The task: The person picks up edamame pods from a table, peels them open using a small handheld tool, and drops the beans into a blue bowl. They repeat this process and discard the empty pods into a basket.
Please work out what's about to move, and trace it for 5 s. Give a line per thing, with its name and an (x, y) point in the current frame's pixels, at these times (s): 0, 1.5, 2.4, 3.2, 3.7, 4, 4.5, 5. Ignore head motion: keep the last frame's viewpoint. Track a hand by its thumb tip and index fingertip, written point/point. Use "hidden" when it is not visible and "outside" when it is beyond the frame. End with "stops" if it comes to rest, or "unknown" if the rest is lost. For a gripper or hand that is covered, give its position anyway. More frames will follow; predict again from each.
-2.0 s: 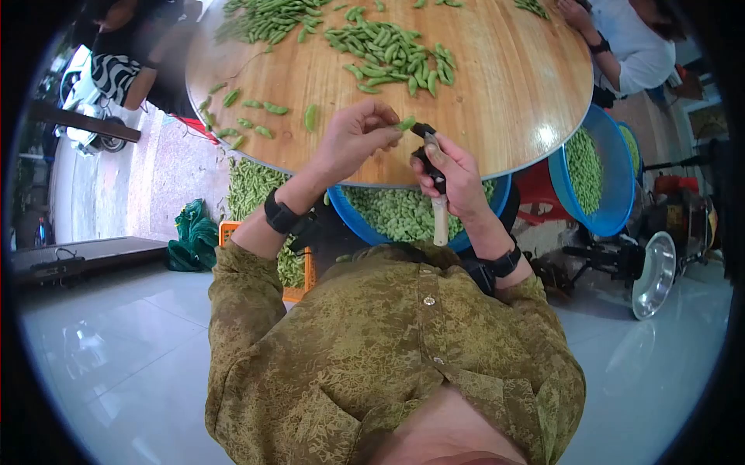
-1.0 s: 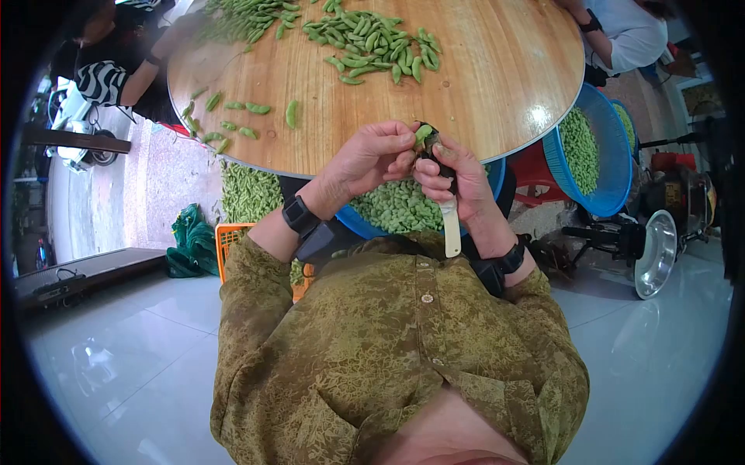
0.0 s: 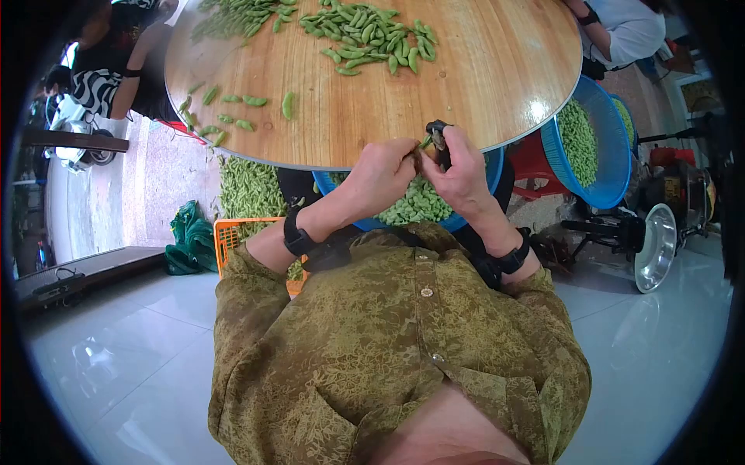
small peeling tool with cream handle: (442, 153) (425, 177) (436, 180) (447, 196) (443, 191) (441, 182) (438, 156) (411, 117)
green edamame pod: hidden hidden (410, 120) (422, 132) (418, 126) (416, 131) (382, 139) (341, 124)
left hand: (413, 154)/(416, 153) (299, 78)/(308, 68) (401, 129)/(405, 139) (403, 129)/(410, 147) (412, 136)/(408, 127) (409, 137)/(412, 147) (369, 149)/(377, 137) (354, 66)/(349, 64)
right hand: (424, 149)/(436, 132) (419, 184)/(426, 179) (429, 133)/(403, 125) (440, 146)/(418, 140) (437, 138)/(415, 127) (428, 146)/(419, 140) (428, 160)/(432, 152) (411, 124)/(417, 114)

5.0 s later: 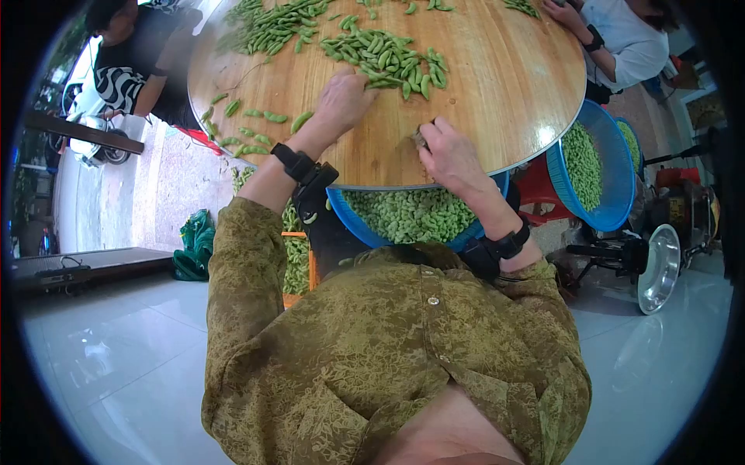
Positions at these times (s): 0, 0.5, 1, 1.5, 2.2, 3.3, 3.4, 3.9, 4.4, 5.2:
small peeling tool with cream handle: (421, 142) (450, 188) (448, 198) (451, 206) (452, 208) (444, 186) (442, 185) (434, 192) (433, 200) (439, 195)
green edamame pod: (357, 145) (323, 132) stops
green edamame pod: hidden (411, 116) (424, 140) (431, 145) (428, 151) (426, 194) (420, 194) hidden hidden (318, 114)
green edamame pod: hidden (362, 96) (362, 96) (362, 96) (362, 96) (362, 96) (362, 96) hidden hidden (422, 153)
left hand: (371, 91)/(365, 88) (398, 122)/(404, 126) (409, 145)/(413, 149) (416, 152)/(418, 150) (413, 153)/(423, 164) (415, 202)/(422, 190) (406, 202)/(411, 194) (368, 104)/(359, 99) (347, 102)/(345, 94) (410, 159)/(413, 159)
right hand: (422, 148)/(427, 139) (433, 155)/(418, 156) (440, 156)/(419, 143) (445, 153)/(425, 144) (444, 164)/(427, 153) (440, 188)/(440, 176) (434, 188)/(435, 175) (423, 198)/(422, 189) (422, 189)/(414, 185) (434, 163)/(422, 154)

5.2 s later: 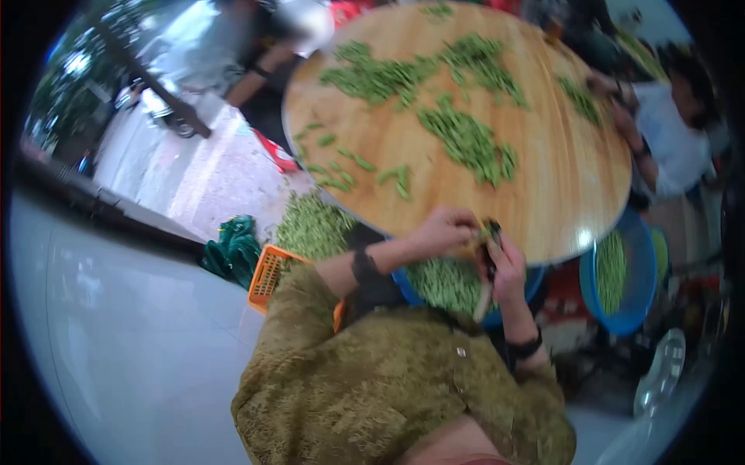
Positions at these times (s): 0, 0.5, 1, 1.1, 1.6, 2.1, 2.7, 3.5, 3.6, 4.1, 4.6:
small peeling tool with cream handle: (489, 270) (486, 275) (488, 273) (488, 253) (502, 263) (505, 261) (503, 261) (491, 278) (492, 278) (495, 284) (497, 289)
left hand: (473, 235)/(475, 235) (470, 232)/(470, 235) (471, 232)/(471, 235) (473, 234)/(472, 239) (466, 234)/(473, 230) (334, 175)/(331, 169) (450, 160)/(451, 152) (478, 239)/(476, 233) (479, 239)/(477, 234) (477, 243)/(479, 236) (479, 245)/(486, 233)
right hand: (492, 243)/(484, 233) (486, 245)/(474, 226) (483, 252)/(476, 233) (480, 258)/(476, 238) (495, 251)/(492, 240) (496, 243)/(492, 234) (498, 239)/(492, 238) (497, 245)/(481, 231) (498, 245)/(481, 229) (500, 247)/(484, 238) (504, 245)/(489, 235)

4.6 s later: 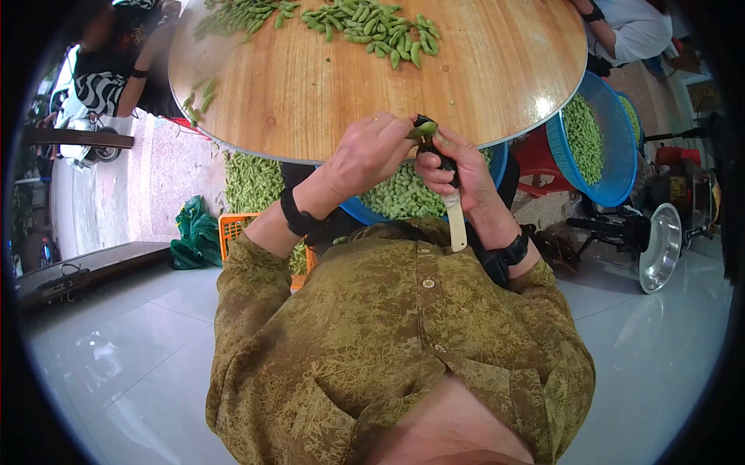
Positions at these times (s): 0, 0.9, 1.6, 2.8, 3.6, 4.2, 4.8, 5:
small peeling tool with cream handle: (451, 191) (450, 182) (450, 189) (454, 167) (437, 162) (437, 174) (444, 185) (445, 184)
green edamame pod: (424, 130) (421, 142) (423, 154) (356, 117) (265, 108) stops
green edamame pod: hidden hidden hidden hidden (413, 98) (415, 115) (417, 123) (420, 119)
left hand: (410, 142)/(413, 124) (410, 143)/(416, 153) (424, 158)/(420, 158) (349, 126)/(351, 115) (405, 108)/(399, 106) (408, 129)/(404, 125) stops
right hand: (442, 134)/(420, 126) (435, 135)/(429, 136) (434, 152)/(434, 155) (441, 135)/(431, 130) (433, 114)/(411, 105) (430, 130)/(406, 120) (436, 130)/(418, 128) (438, 129)/(418, 128)

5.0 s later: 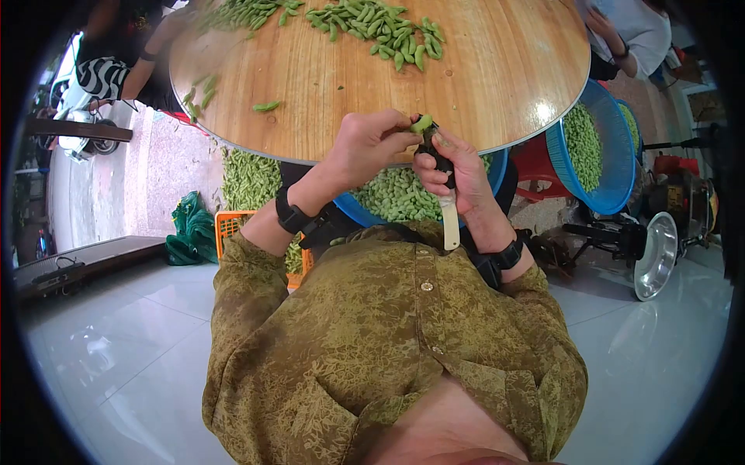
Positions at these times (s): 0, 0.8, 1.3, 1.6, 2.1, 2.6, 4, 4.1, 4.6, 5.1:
small peeling tool with cream handle: (446, 189) (442, 160) (443, 184) (438, 164) (416, 170) (449, 163) (442, 149) (450, 154) (441, 165) (443, 166)
green edamame pod: (423, 123) (418, 159) (432, 189) (419, 171) hidden hidden hidden hidden hidden hidden
green edamame pod: hidden hidden hidden hidden hidden (370, 54) (426, 142) (432, 150) (426, 165) hidden
green edamame pod: hidden hidden hidden hidden hidden hidden (341, 83) (341, 83) (341, 83) (370, 94)
left hand: (412, 135)/(410, 127) (417, 161)/(416, 159) (415, 194)/(422, 187) (405, 178)/(405, 167) (304, 35)/(313, 28) (366, 67)/(364, 66) (418, 138)/(418, 139) (421, 143)/(423, 144) (421, 172)/(422, 177) (358, 95)/(363, 92)
right hand: (440, 134)/(421, 132) (431, 160)/(439, 152) (441, 192)/(447, 185) (433, 174)/(438, 165) (424, 184)/(424, 174) (441, 128)/(424, 127) (432, 163)/(430, 141) (431, 164)/(432, 144) (434, 172)/(432, 157) (436, 177)/(433, 166)

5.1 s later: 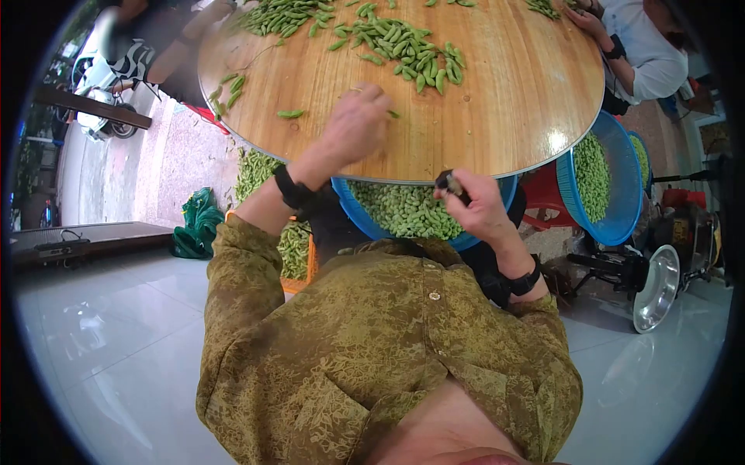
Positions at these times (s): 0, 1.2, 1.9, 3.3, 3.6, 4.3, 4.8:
small peeling tool with cream handle: (454, 187) (464, 204) (470, 208) (465, 193) (463, 194) (447, 204) (457, 205)
green edamame pod: (391, 113) (448, 151) (454, 161) (443, 181) (442, 185) hidden hidden
left hand: (380, 113)/(385, 110) (430, 157)/(434, 157) (436, 160)/(438, 169) (432, 187)/(433, 186) (429, 191)/(429, 189) (326, 81)/(319, 81) (366, 74)/(363, 75)
right hand: (447, 197)/(445, 187) (459, 169)/(441, 156) (467, 175)/(446, 164) (445, 189)/(444, 177) (442, 192)/(442, 181) (433, 209)/(450, 206) (451, 177)/(435, 171)

